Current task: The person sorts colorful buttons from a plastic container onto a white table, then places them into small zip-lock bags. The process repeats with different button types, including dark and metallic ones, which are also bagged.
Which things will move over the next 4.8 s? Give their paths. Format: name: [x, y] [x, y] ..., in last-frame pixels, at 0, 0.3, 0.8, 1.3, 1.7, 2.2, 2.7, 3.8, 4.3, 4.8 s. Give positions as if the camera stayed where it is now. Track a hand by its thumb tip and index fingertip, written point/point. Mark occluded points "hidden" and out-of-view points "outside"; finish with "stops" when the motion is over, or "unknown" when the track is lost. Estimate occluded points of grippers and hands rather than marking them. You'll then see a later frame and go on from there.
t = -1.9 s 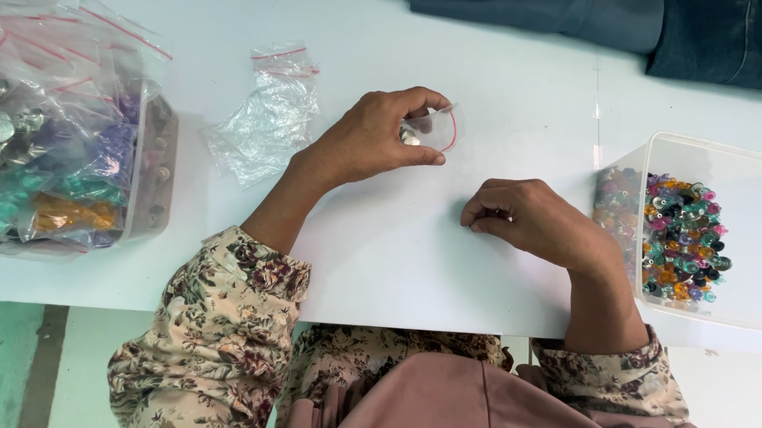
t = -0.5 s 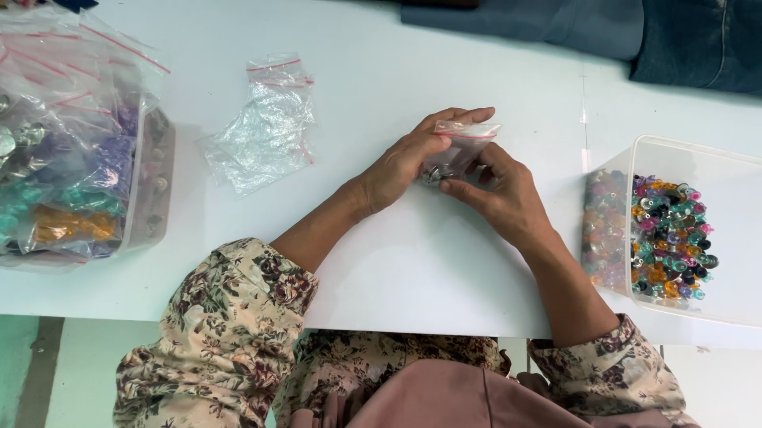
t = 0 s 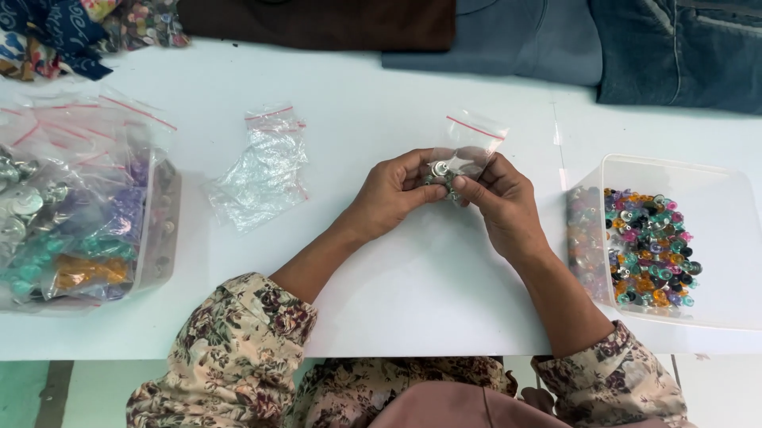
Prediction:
small zip-lock bag of silver buttons: [462, 159] [462, 155] [464, 166] [457, 171] [454, 178] [441, 169] [446, 163] [447, 169] [442, 165] [433, 191]
left hand: [446, 194]/[449, 154] [449, 182]/[451, 161] [448, 179]/[445, 174] [442, 186]/[434, 182] [445, 191]/[441, 182] [437, 175]/[433, 179] [440, 178]/[436, 177] [439, 182]/[431, 188] [433, 175]/[426, 182] [444, 178]/[440, 182]
right hand: [453, 180]/[459, 168] [456, 179]/[460, 179] [453, 178]/[452, 179] [459, 171]/[456, 184] [470, 168]/[462, 177] [439, 180]/[440, 184] [456, 175]/[454, 182] [461, 165]/[459, 165] [439, 179]/[445, 187] [445, 187]/[448, 184]

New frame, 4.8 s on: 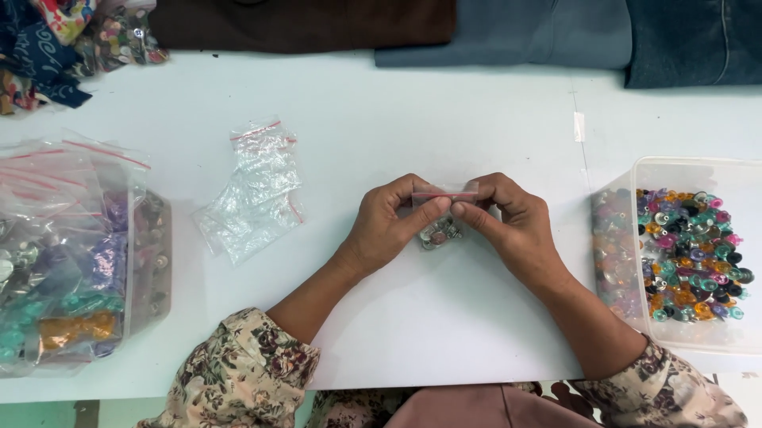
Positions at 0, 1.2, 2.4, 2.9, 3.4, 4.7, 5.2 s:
small zip-lock bag of silver buttons: [442, 216] [396, 222] hidden hidden hidden hidden hidden
left hand: [452, 206]/[449, 207] [214, 262]/[205, 239] [57, 341]/outside [594, 340]/[624, 317] [638, 300]/[603, 284] [631, 212]/[638, 221] [643, 207]/[643, 220]
right hand: [455, 210]/[458, 205] [404, 228]/[400, 231] [162, 181]/[138, 99] outside/[691, 250] [702, 281]/[655, 268] [688, 240]/[663, 237] outside/[727, 251]

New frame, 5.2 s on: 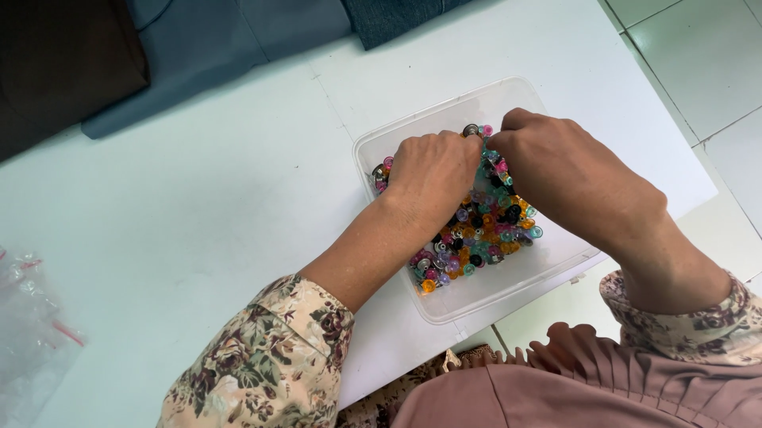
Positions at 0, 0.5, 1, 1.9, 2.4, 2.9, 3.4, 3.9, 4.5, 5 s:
dark metal button: hidden hidden hidden [240, 246] [210, 250] stops
dark metal button: hidden hidden hidden [257, 247] [247, 239] [239, 232] stops
left hand: [453, 151]/[459, 163] [445, 151]/[442, 167] [449, 143]/[446, 161] [229, 243]/[234, 251] [216, 242]/[208, 231] [406, 210]/[410, 194] [425, 189]/[428, 195] [426, 179]/[434, 174] [465, 181]/[472, 178] [462, 172]/[474, 166]
right hand: [548, 160]/[515, 175] [499, 158]/[486, 151] [484, 160]/[483, 151] [261, 242]/[264, 243] [246, 230]/[249, 219] [467, 194]/[448, 172] [496, 183]/[492, 175] [472, 183]/[468, 175] [470, 172]/[473, 172] [513, 150]/[521, 168]

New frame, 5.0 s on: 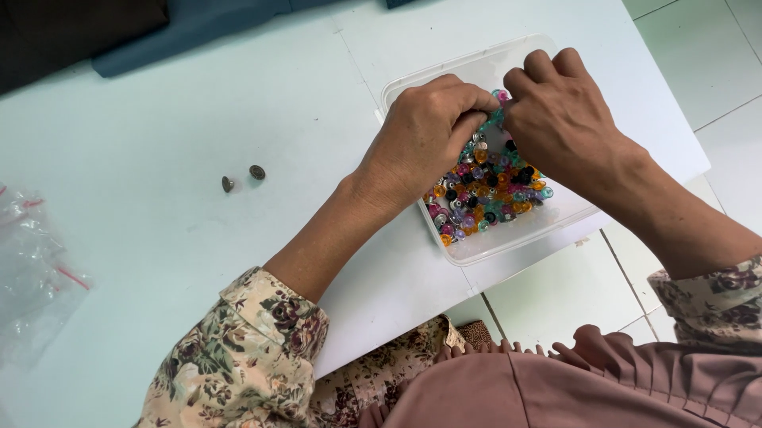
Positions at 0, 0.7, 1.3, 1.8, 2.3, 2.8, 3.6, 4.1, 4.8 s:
dark metal button: hidden [330, 126] [247, 217] [231, 221] stops
left hand: [483, 116]/[496, 110] [325, 129]/[337, 115] [236, 221]/[242, 212] [217, 205]/[221, 191] [477, 167]/[488, 175] [458, 164]/[460, 162] [453, 157]/[452, 153] [456, 156]/[456, 151] [473, 146]/[461, 152]
right hand: [524, 111]/[531, 130] [499, 106]/[495, 100] [276, 203]/[269, 203] [283, 219]/[267, 205] [550, 155]/[541, 142] [553, 152]/[546, 152] [503, 183]/[501, 162] [511, 147]/[515, 133] [514, 138]/[513, 130]

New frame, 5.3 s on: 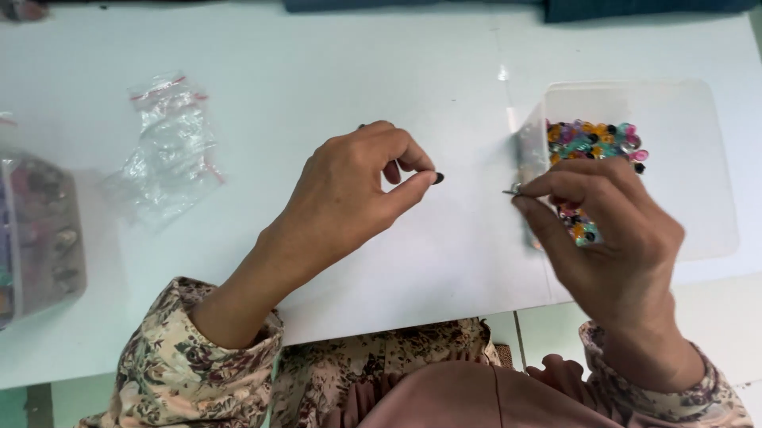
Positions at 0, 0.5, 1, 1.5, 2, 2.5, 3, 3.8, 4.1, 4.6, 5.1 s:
dark metal button: [438, 178] [365, 191] [363, 183] [361, 175] stops
dark metal button: [513, 191] [380, 191] [380, 188] stops
dark metal button: hidden hidden hidden hidden hidden hidden [428, 195] [385, 210] stops
left hand: [426, 179]/[423, 183] [355, 190]/[352, 184] [405, 156]/[406, 146] [556, 159]/[558, 173] [536, 138]/[540, 146] [545, 140]/[558, 143] [368, 216]/[373, 197] [372, 187]/[371, 162] [538, 174]/[556, 167] [535, 193]/[541, 191] [523, 167]/[540, 188]
right hand: [519, 198]/[534, 190] [393, 197]/[390, 189] [474, 202]/[469, 191] [600, 189]/[593, 173] [588, 195]/[584, 181] [617, 156]/[612, 150] [430, 202]/[432, 193] [421, 228]/[409, 216] [583, 183]/[573, 169] [597, 188]/[569, 188] [621, 204]/[573, 188]

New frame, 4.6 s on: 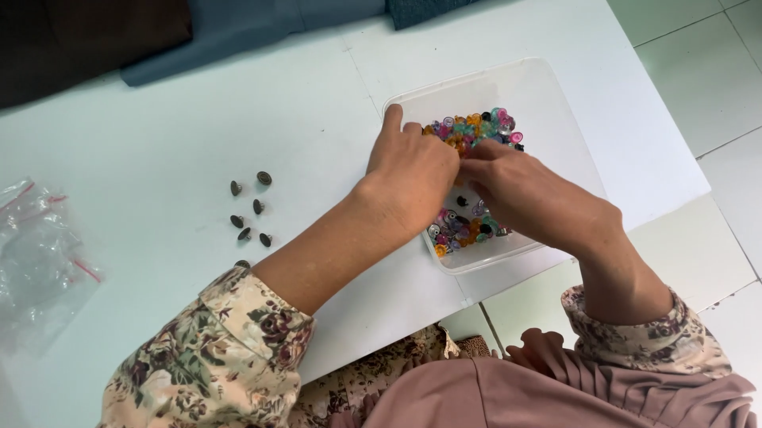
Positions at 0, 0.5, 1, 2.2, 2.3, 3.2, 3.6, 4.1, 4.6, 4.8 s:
empty clear zip-lock bag: hidden hidden hidden hidden hidden hidden hidden [71, 239] [55, 325] [105, 296]
left hand: [426, 200]/[430, 197] [404, 179]/[423, 197] [437, 177]/[454, 188] [471, 172]/[463, 163] [450, 176]/[440, 162] [247, 301]/[241, 287] [114, 315]/[102, 301] [52, 331]/[42, 318] [2, 305]/[96, 266] [73, 271]/[111, 247]
right hand: [475, 183]/[453, 189] [503, 192]/[460, 186] [500, 180]/[489, 196] [489, 160]/[494, 166] [476, 163]/[479, 158] [277, 287]/[268, 282] [197, 295]/[186, 290] [102, 221]/[74, 215] [97, 324]/[86, 328] [171, 299]/[152, 303]

